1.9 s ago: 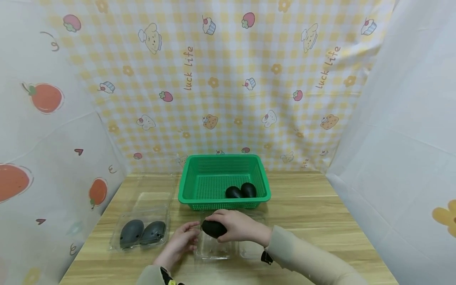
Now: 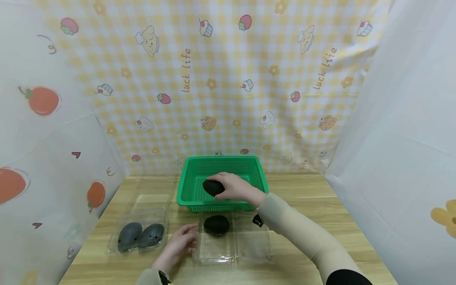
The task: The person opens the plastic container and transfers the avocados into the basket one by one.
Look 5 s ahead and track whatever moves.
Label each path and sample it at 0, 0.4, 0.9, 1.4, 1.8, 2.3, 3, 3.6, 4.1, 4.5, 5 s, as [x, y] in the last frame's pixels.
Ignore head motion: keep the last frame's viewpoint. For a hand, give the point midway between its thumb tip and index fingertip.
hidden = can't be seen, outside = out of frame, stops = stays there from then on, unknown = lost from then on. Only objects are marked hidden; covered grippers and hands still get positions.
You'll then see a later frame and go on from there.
dark avocado: [214, 188] [213, 178] [213, 177] [214, 184] [214, 189] [214, 191] [214, 193] stops
right hand: [207, 189] [207, 180] [207, 177] [207, 184] [207, 190] [209, 192] stops

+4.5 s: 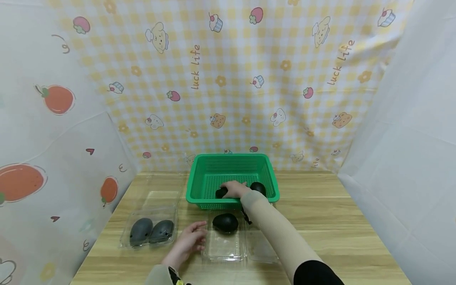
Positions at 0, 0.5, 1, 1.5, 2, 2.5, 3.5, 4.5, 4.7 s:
right hand: [218, 193] [218, 193] [219, 193] [220, 192] [219, 188] [215, 213] [214, 230] [215, 235] [215, 235]

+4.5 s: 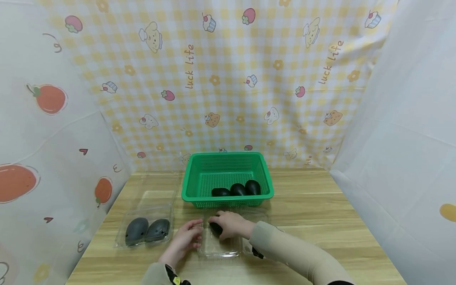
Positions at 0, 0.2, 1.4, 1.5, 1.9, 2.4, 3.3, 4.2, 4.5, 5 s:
dark avocado: [217, 228] [216, 228] [217, 222] [217, 221] [217, 219] [218, 216] [221, 205] [213, 187] [211, 184] [207, 181]
right hand: [211, 233] [211, 233] [210, 227] [211, 226] [211, 223] [211, 221] [213, 208] [204, 190] [203, 186] [199, 183]

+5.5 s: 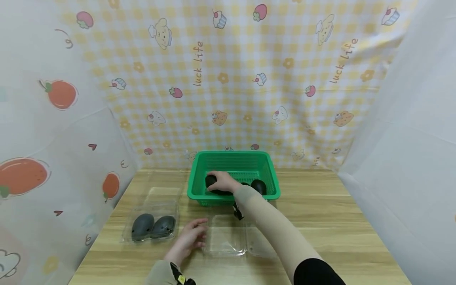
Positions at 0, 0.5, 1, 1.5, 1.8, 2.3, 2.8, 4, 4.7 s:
dark avocado: [212, 182] [212, 185] [210, 187] [208, 191] stops
right hand: [203, 182] [203, 184] [202, 188] [203, 192] [204, 191] [206, 190] [216, 188] [237, 223] [239, 226]

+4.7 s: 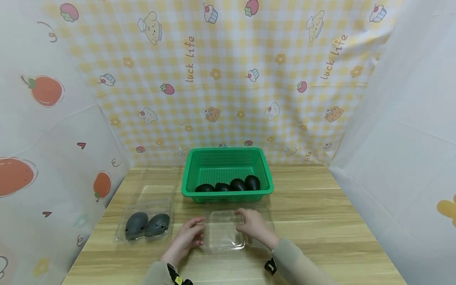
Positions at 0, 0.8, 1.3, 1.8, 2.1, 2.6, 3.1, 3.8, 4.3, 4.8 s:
open clear plastic clamshell container: [241, 229] [247, 228] [252, 228] [262, 227] [269, 229] [288, 227] [308, 218] [306, 197] [301, 193] [302, 193]
left hand: [202, 224] [152, 213] [112, 214] [118, 219] stops
right hand: [234, 222] [241, 220] [247, 218] [257, 218] [265, 219] [286, 218] [307, 208] [303, 187] [299, 184] [299, 186]

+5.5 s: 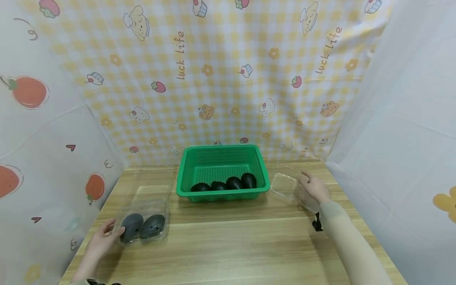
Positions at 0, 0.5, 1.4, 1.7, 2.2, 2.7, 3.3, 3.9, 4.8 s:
closed clear plastic container with two avocados: [142, 225] [142, 225] [146, 228] [148, 230] [157, 232] [173, 233] [195, 231] [215, 230] [225, 230]
left hand: [114, 224] [115, 224] [117, 227] [122, 228] [131, 230] [147, 232] [170, 232] [189, 232] [198, 230]
right hand: [298, 175] [266, 181] [168, 221] [167, 220] [174, 220] [189, 221] [212, 220] [231, 219] [242, 216]

